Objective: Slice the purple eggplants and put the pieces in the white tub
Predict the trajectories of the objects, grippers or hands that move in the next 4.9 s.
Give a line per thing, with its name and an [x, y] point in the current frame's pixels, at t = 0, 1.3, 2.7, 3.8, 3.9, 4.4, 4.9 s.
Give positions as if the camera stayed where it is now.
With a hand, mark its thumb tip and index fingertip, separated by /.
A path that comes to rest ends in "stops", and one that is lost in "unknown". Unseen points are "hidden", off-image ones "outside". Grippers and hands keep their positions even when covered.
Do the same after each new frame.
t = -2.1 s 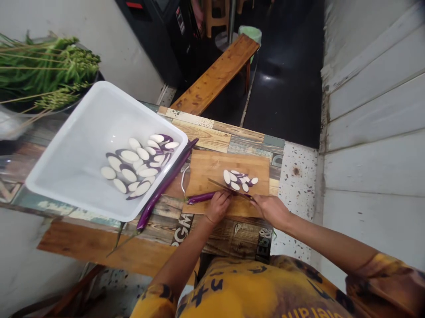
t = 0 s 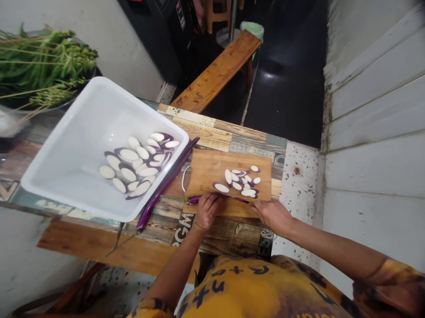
cleaver with wooden handle: [236, 199] [226, 195] [228, 197] [230, 199] [228, 198] stops
right hand: [254, 208]/[258, 210] [242, 205]/[246, 204] [247, 208]/[251, 208] [250, 211]/[255, 211] [244, 208]/[249, 208] [241, 203]/[246, 203] [239, 205]/[244, 205]

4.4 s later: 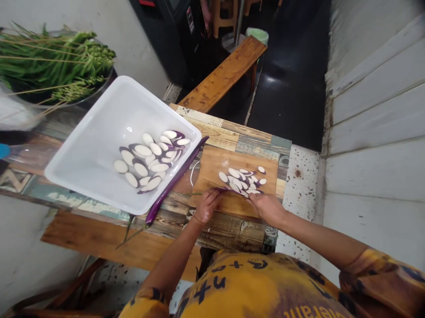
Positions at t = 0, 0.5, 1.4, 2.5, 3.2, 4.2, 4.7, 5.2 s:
cleaver with wooden handle: [234, 193] [233, 193] [233, 188] [234, 199] [225, 194] [234, 176] [252, 195] [260, 206]
partly cut purple eggplant with green stem: [212, 192] [211, 191] [216, 193] [211, 195] [208, 195] [180, 193] stops
left hand: [217, 203]/[224, 195] [218, 202]/[225, 196] [218, 202]/[224, 195] [214, 207]/[223, 198] [213, 206]/[220, 196] [186, 192]/[181, 188] [241, 196]/[237, 181] [229, 180]/[229, 172]
right hand: [249, 200]/[253, 201] [246, 202]/[250, 202] [249, 200]/[252, 201] [248, 208]/[252, 208] [243, 206]/[246, 207] [252, 188]/[254, 187] [264, 200]/[260, 197] [286, 219]/[283, 217]

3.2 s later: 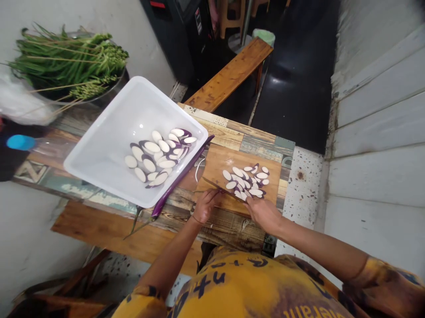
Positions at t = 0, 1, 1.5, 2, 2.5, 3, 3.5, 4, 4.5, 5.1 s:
cleaver with wooden handle: [228, 192] [237, 174] [254, 193] [261, 204] [277, 187] [256, 193] [218, 171] [133, 143] [149, 136] [198, 151]
partly cut purple eggplant with green stem: [212, 192] [184, 189] stops
pile of eggplant slices: [246, 182] [246, 182] [248, 179] [248, 182] [247, 181] [243, 178] [201, 156] [137, 147] [153, 159] [153, 159]
left hand: [216, 203]/[223, 194] [190, 189]/[185, 185] [244, 193]/[240, 179] [232, 178]/[233, 171] [253, 188]/[242, 169] [262, 192]/[254, 177] [218, 167]/[202, 146] [119, 135]/[117, 122] unknown
right hand: [245, 203]/[248, 205] [255, 186]/[256, 185] [266, 198]/[262, 196] [287, 218]/[284, 216] [281, 200]/[280, 205] [262, 206]/[262, 212] [229, 190]/[228, 196] [156, 169]/[161, 169] [172, 160]/[176, 164] [213, 168]/[214, 174]

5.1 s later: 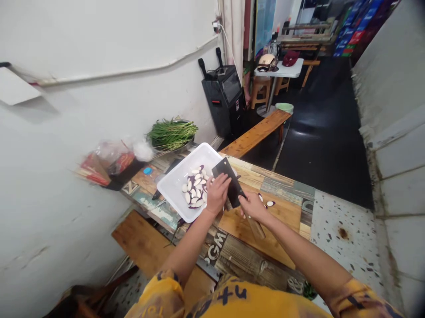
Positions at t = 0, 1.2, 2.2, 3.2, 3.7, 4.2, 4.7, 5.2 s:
cleaver with wooden handle: [230, 184] [251, 208] [278, 231] [278, 231] [296, 233] [293, 233] [288, 234] [286, 244]
long bright purple eggplant: [182, 222] [182, 222] [182, 222] [219, 205] [245, 221] [238, 220] [243, 221] [245, 221]
left hand: [224, 184]/[227, 177] [241, 198]/[236, 188] [239, 202]/[242, 197] [225, 205]/[225, 199] [253, 221]/[251, 218] [249, 221]/[252, 212] [275, 228]/[277, 227] [271, 227]/[275, 227]
right hand: [238, 197]/[238, 201] [257, 226]/[259, 235] [284, 245]/[286, 254] [287, 247]/[285, 254] [303, 248]/[302, 256] [307, 254]/[307, 261] [305, 260]/[305, 262] [306, 283]/[300, 276]

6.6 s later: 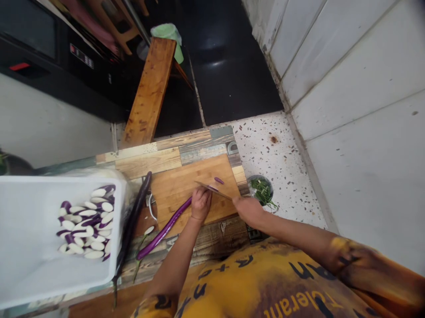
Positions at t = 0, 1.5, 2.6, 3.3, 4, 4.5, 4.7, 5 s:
cleaver with wooden handle: [218, 193] [222, 197] [217, 196] [214, 188] [218, 197] [210, 193] [209, 186] [214, 196]
long bright purple eggplant: [175, 217] [173, 220] [172, 221] [170, 222] [170, 224] stops
left hand: [211, 194]/[212, 192] [205, 197]/[207, 196] [204, 198]/[207, 196] [201, 200]/[203, 193] [199, 201]/[202, 196] [200, 201]/[203, 195] [200, 201]/[203, 195] [197, 204]/[200, 201]
right hand: [239, 205]/[237, 204] [246, 209]/[243, 208] [244, 205]/[239, 202] [233, 197]/[231, 194] [246, 202]/[241, 201] [232, 195]/[232, 196] [226, 195]/[231, 193] [241, 198]/[237, 197]

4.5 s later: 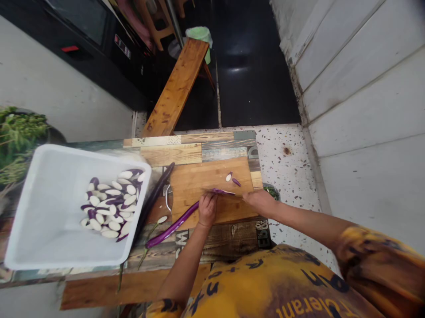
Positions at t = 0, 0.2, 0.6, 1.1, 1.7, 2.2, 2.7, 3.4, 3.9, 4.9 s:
cleaver with wooden handle: [227, 193] [228, 186] [231, 198] [223, 184] [221, 197] [228, 189] [236, 200] [234, 199] [227, 189] [229, 202]
right hand: [250, 200]/[249, 200] [244, 199]/[247, 198] [259, 204]/[254, 203] [241, 197]/[243, 193] [245, 201]/[243, 200] [246, 196]/[250, 195] [270, 208]/[264, 208] [259, 206]/[259, 204] [243, 197]/[248, 196] [251, 207]/[251, 205]

